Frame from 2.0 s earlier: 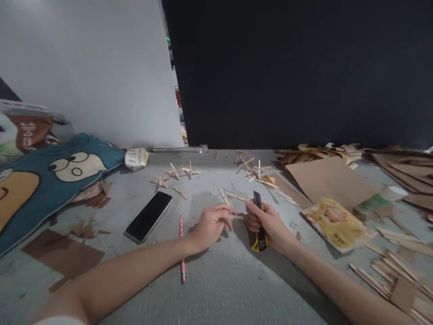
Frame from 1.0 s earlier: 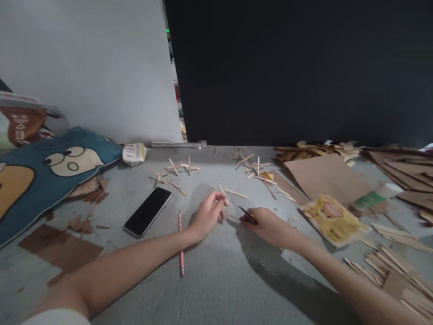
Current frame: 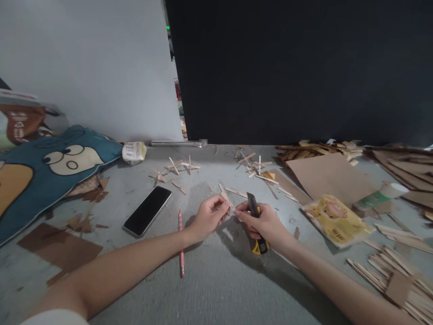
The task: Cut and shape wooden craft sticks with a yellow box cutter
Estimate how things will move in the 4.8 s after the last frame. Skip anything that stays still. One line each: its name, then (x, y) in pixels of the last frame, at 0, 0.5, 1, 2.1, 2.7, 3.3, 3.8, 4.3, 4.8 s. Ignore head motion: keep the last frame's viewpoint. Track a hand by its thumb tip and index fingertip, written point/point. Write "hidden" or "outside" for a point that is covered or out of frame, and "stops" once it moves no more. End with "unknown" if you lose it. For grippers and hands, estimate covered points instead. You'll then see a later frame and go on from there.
yellow and black box cutter: (256, 223) (262, 216) (256, 242) (256, 240) (259, 244) (261, 242) (258, 239) (258, 231) (255, 211)
wooden craft stick: (231, 207) (234, 206) (231, 197) (233, 198) (234, 200) (236, 200) (234, 198) (233, 197) (235, 208)
left hand: (231, 201)/(227, 211) (233, 205)/(231, 220) (230, 205)/(227, 219) (231, 206)/(227, 219) (231, 209)/(230, 219) (231, 204)/(227, 217) (231, 201)/(227, 214) (231, 201)/(227, 214) (235, 211)/(228, 223)
right hand: (234, 209)/(239, 214) (242, 198)/(247, 202) (233, 210)/(234, 222) (234, 208)/(233, 220) (234, 209)/(233, 221) (235, 208)/(232, 215) (235, 207)/(236, 215) (240, 203)/(241, 211) (236, 208)/(238, 206)

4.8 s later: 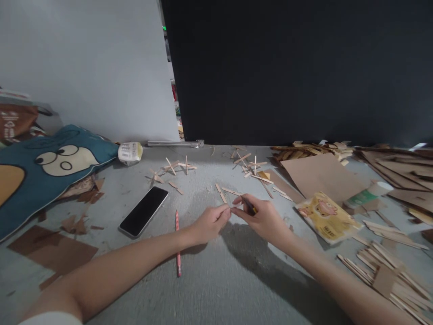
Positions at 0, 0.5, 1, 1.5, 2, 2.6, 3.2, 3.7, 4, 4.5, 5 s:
yellow and black box cutter: (251, 210) (252, 212) (249, 217) (239, 219) (252, 211) (252, 223) (251, 225) (247, 209) (246, 208) (253, 214) (257, 227)
wooden craft stick: (231, 208) (227, 210) (226, 210) (227, 212) (226, 209) (221, 206) (221, 202) (223, 195) (226, 195) (230, 199) (235, 209)
left hand: (231, 211)/(224, 222) (231, 213)/(221, 223) (231, 208)/(219, 221) (232, 210)/(220, 222) (227, 206)/(218, 220) (235, 211)/(233, 209) (231, 207)/(227, 209) (229, 199)/(223, 203) (231, 201)/(226, 203) (232, 202)/(228, 206) (236, 207)/(233, 215)
right hand: (232, 208)/(234, 206) (235, 211)/(244, 224) (236, 213)/(231, 214) (236, 216)/(233, 217) (237, 207)/(242, 218) (232, 209)/(237, 221) (231, 207)/(236, 217) (244, 208)/(234, 202) (246, 209)/(232, 198) (248, 209)/(238, 197) (248, 219)/(233, 212)

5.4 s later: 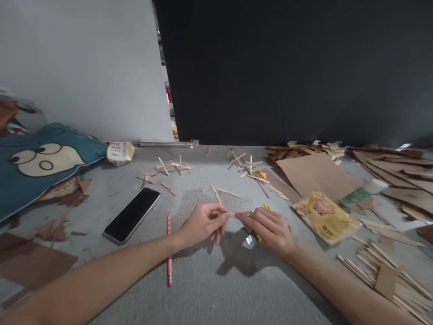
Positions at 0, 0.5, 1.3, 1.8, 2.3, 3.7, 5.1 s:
yellow and black box cutter: (257, 232) (257, 232) (244, 218) (238, 251) (237, 245) stops
wooden craft stick: (230, 214) (231, 215) (226, 203) (206, 234) (219, 228) (217, 230) (222, 241)
left hand: (234, 214)/(230, 221) (234, 215)/(231, 221) (235, 209)/(230, 212) (217, 235)/(210, 236) (221, 243)/(217, 251) (216, 245)/(218, 249) (224, 255)/(218, 266)
right hand: (247, 223)/(235, 215) (248, 224)/(235, 219) (241, 215)/(230, 212) (231, 249)/(228, 242) (235, 247)/(222, 238) (238, 247)/(222, 237) (240, 246)/(224, 239)

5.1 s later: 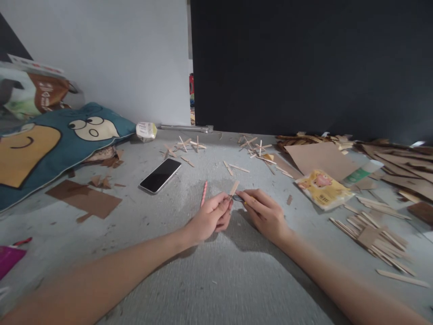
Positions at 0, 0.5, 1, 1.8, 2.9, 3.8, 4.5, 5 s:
yellow and black box cutter: (244, 201) (246, 202) (253, 202) (258, 203) (242, 203) (239, 203) (237, 205) (236, 204)
wooden craft stick: (232, 191) (230, 189) (230, 187) (239, 202) (232, 190) (232, 191) (230, 195) (229, 194)
left hand: (234, 199)/(228, 211) (230, 197)/(225, 210) (231, 196)/(228, 209) (237, 206)/(228, 221) (232, 198)/(229, 213) (235, 200)/(230, 215) (231, 212)/(222, 216) (233, 213)/(223, 214)
right hand: (246, 202)/(233, 194) (248, 199)/(237, 190) (246, 200)/(238, 191) (245, 198)/(239, 197) (244, 202)/(235, 203) (241, 202)/(234, 205) (245, 205)/(234, 209) (244, 205)/(235, 210)

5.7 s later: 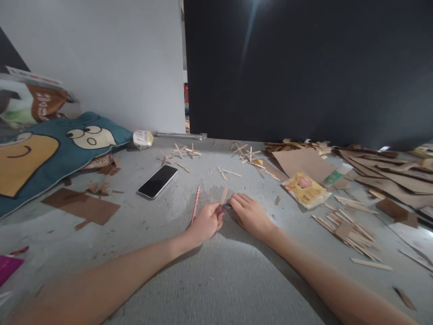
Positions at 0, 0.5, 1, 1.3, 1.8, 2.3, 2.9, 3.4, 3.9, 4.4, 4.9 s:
left hand: (229, 214)/(218, 216) (226, 217)/(219, 218) (226, 217)/(217, 218) (226, 215)/(220, 218) (227, 213)/(220, 218) (231, 211)/(219, 217) (225, 198)/(224, 214) (227, 200)/(227, 211) (228, 200)/(227, 212) (229, 202)/(227, 200) (228, 202)/(230, 198)
right hand: (237, 208)/(229, 212) (236, 208)/(229, 212) (237, 209)/(229, 212) (238, 209)/(229, 213) (238, 208)/(229, 212) (237, 207)/(229, 210) (236, 206)/(228, 206) (234, 203)/(229, 202) (235, 204)/(228, 203) stops

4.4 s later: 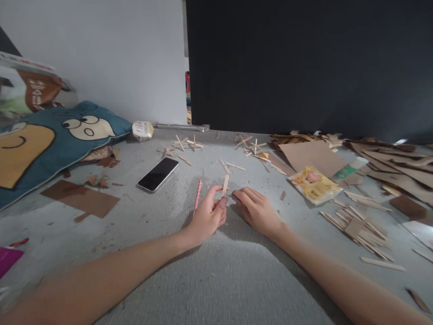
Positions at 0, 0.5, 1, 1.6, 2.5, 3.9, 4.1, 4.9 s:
yellow and black box cutter: (236, 200) (236, 200) (236, 200) (237, 201) (238, 201) (247, 207) (245, 231) (251, 203)
wooden craft stick: (225, 187) (226, 188) (229, 189) (230, 189) (232, 190) (220, 185) (220, 183) (230, 203)
left hand: (232, 197)/(229, 195) (230, 196)/(232, 192) (231, 198)/(235, 192) (231, 199)/(233, 195) (231, 197)/(231, 210) (224, 192)/(221, 196) (223, 193)/(222, 188) (235, 203)/(228, 216)
right hand: (239, 200)/(229, 198) (240, 200)/(229, 199) (241, 201)/(230, 202) (240, 201)/(230, 200) (242, 201)/(230, 198) (238, 191)/(236, 192) (224, 204)/(226, 217) (233, 189)/(241, 200)

